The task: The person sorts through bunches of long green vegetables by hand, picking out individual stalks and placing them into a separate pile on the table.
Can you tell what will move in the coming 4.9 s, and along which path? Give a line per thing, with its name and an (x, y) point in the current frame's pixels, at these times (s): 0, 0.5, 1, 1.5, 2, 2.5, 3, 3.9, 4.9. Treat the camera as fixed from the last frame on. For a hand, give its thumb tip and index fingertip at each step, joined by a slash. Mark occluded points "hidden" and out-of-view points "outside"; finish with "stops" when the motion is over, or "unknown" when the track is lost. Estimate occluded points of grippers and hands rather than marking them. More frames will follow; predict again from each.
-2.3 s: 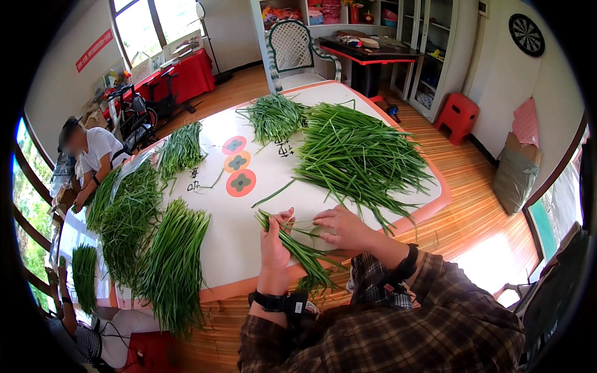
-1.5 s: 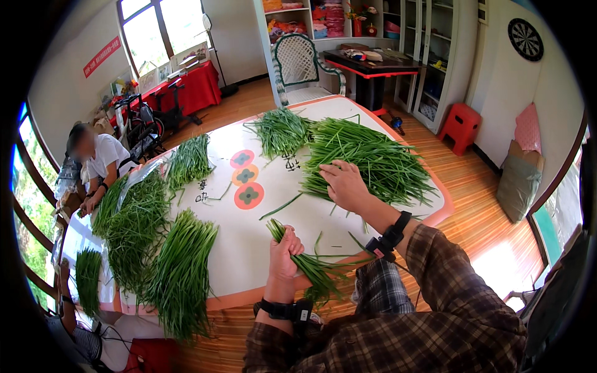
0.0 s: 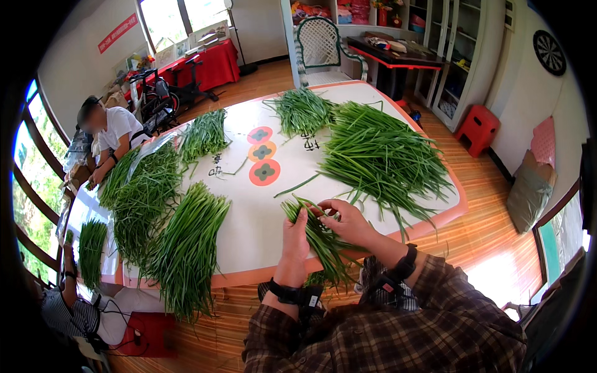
bunch of green chives: (317, 237) (315, 237) (311, 240) (275, 244) (293, 253) (299, 251) (300, 250) (309, 257) (318, 253)
left hand: (303, 209)/(309, 203) (293, 208)/(299, 207) (287, 206)/(295, 206) (240, 210)/(250, 213) (268, 219)/(274, 231) (284, 217)/(286, 227) (291, 220)/(289, 230) (294, 222)/(298, 220) (307, 217)/(310, 218)
right hand: (323, 220)/(320, 206) (339, 218)/(337, 214) (359, 208)/(358, 203) (362, 192)/(361, 188) (378, 144)/(370, 145) (384, 146)/(381, 153) (225, 120)/(221, 95) (310, 256)/(303, 239) (353, 179)/(352, 167)

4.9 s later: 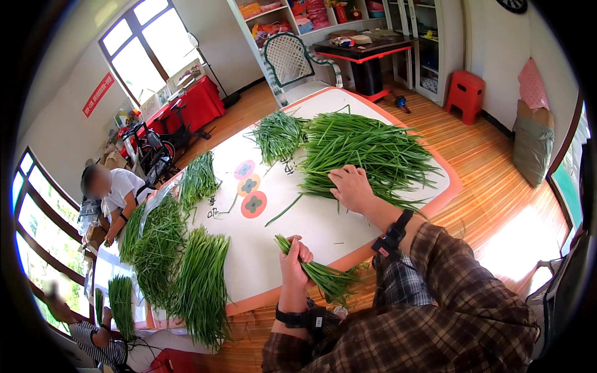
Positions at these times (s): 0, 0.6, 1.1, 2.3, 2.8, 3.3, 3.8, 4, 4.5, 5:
bunch of green chives: (313, 269) (316, 268) (311, 267) (204, 316) (301, 283) (306, 270) (306, 268) (301, 272) (239, 303) (293, 277)
left hand: (295, 239)/(299, 239) (301, 239)/(306, 238) (289, 239)/(292, 230) (202, 299)/(208, 303) (287, 249)/(291, 251) (283, 237)/(285, 230) (281, 237)/(286, 235) (268, 242)/(276, 242) (195, 283)/(200, 285) (264, 246)/(267, 243)
right hand: (334, 191)/(331, 180) (338, 186)/(331, 176) (324, 228)/(316, 216) (327, 251)/(317, 242) (336, 204)/(333, 195) (328, 236)/(317, 225) (326, 251)/(314, 243) (325, 246)/(314, 239) (332, 227)/(328, 221) (335, 225)/(331, 211)

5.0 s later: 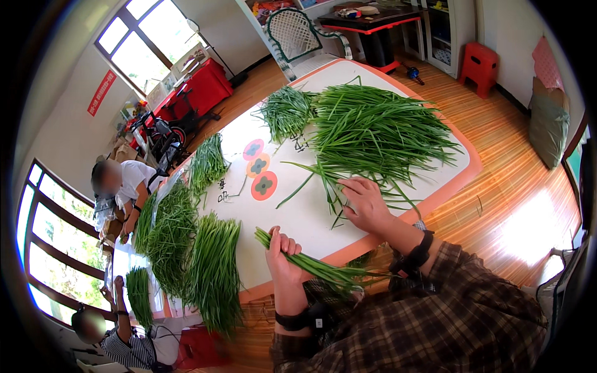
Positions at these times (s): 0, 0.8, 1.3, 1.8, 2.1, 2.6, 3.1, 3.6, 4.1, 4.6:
bunch of green chives: (306, 263) (312, 246) (248, 268) (280, 293) (307, 275) (312, 254) (294, 260) (299, 273) (320, 251) (317, 253)
left hand: (275, 232)/(277, 227) (273, 215)/(278, 212) (187, 276)/(192, 262) (225, 274)/(245, 280) (275, 241)/(284, 251) (285, 222)/(287, 216) (258, 235)/(264, 233) (275, 237)/(276, 240) (300, 218)/(297, 211) (288, 221)/(294, 221)
right hand: (349, 206)/(345, 191) (345, 227)/(333, 218) (351, 198)/(350, 188) (337, 207)/(331, 193) (340, 211)/(338, 195) (343, 234)/(328, 221) (343, 216)/(335, 204) (340, 197)/(334, 181) (337, 217)/(324, 204) (334, 233)/(325, 227)

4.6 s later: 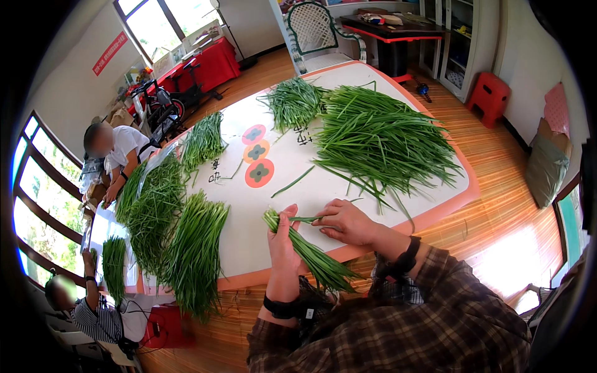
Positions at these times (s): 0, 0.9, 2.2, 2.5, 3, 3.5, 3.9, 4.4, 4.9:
bunch of green chives: (306, 250) (308, 256) (302, 260) (304, 257) (309, 255) (290, 260) (300, 262) (313, 250) (308, 249)
left hand: (281, 212)/(287, 213) (297, 222)/(298, 223) (285, 226)/(285, 235) (289, 223)/(290, 226) (295, 220)/(296, 217) (263, 236)/(274, 238) (278, 230)/(285, 241) (293, 214)/(294, 208) (278, 219)/(287, 224)
right hand: (326, 232)/(318, 224) (334, 196)/(329, 184) (337, 182)/(335, 171) (330, 191)/(326, 174) (320, 246)/(310, 231) (351, 204)/(348, 198) (345, 186)/(349, 183) (324, 220)/(327, 219) (330, 229)/(328, 223)

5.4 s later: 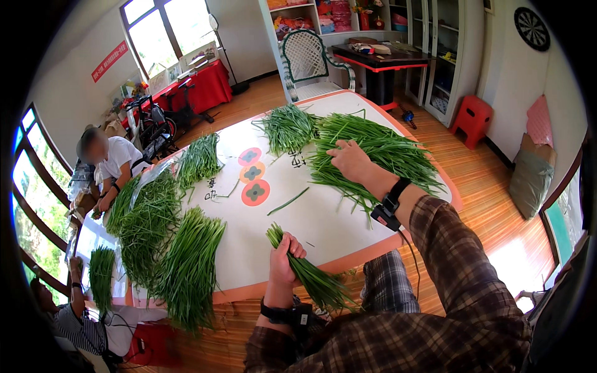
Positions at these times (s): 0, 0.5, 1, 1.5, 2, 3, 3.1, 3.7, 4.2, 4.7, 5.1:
left hand: (285, 235)/(289, 243) (291, 236)/(289, 228) (286, 236)/(290, 238) (287, 238)/(288, 242) (291, 238)/(290, 241) (284, 238)/(288, 238) (282, 238)/(287, 238) (281, 238)/(284, 248) (290, 239)/(293, 239) (298, 244)/(298, 241) (298, 243)/(296, 242)
right hand: (342, 165)/(337, 163) (315, 233)/(306, 225) (317, 256)/(311, 252) (343, 168)/(342, 162) (333, 153)/(325, 138) (318, 257)/(308, 256) (323, 253)/(314, 253) (346, 176)/(342, 170) (313, 218)/(307, 216) (323, 202)/(319, 198) (352, 177)/(344, 165)

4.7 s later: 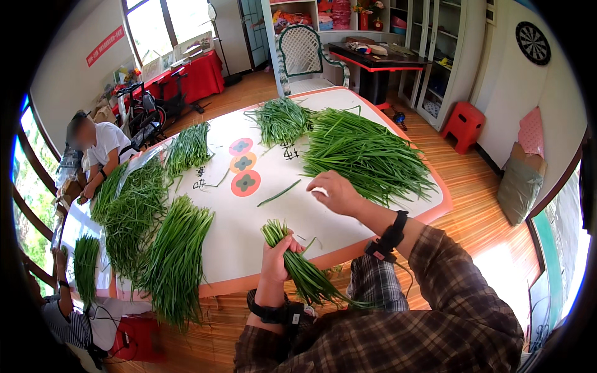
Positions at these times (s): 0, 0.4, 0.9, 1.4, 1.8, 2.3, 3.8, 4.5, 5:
left hand: (289, 236)/(289, 233) (290, 235)/(287, 234) (283, 233)/(283, 233) (274, 230)/(271, 220) (269, 231)/(274, 230) (271, 232)/(275, 238) (278, 233)/(280, 232) (276, 233)/(280, 240) (280, 234)/(280, 227)
right hand: (316, 194)/(312, 191) (346, 171)/(339, 159) (329, 201)/(325, 189) (321, 247)/(311, 238) (323, 254)/(316, 246) (345, 185)/(340, 178) (315, 255)/(306, 243) (333, 183)/(331, 172) (320, 225)/(311, 216)

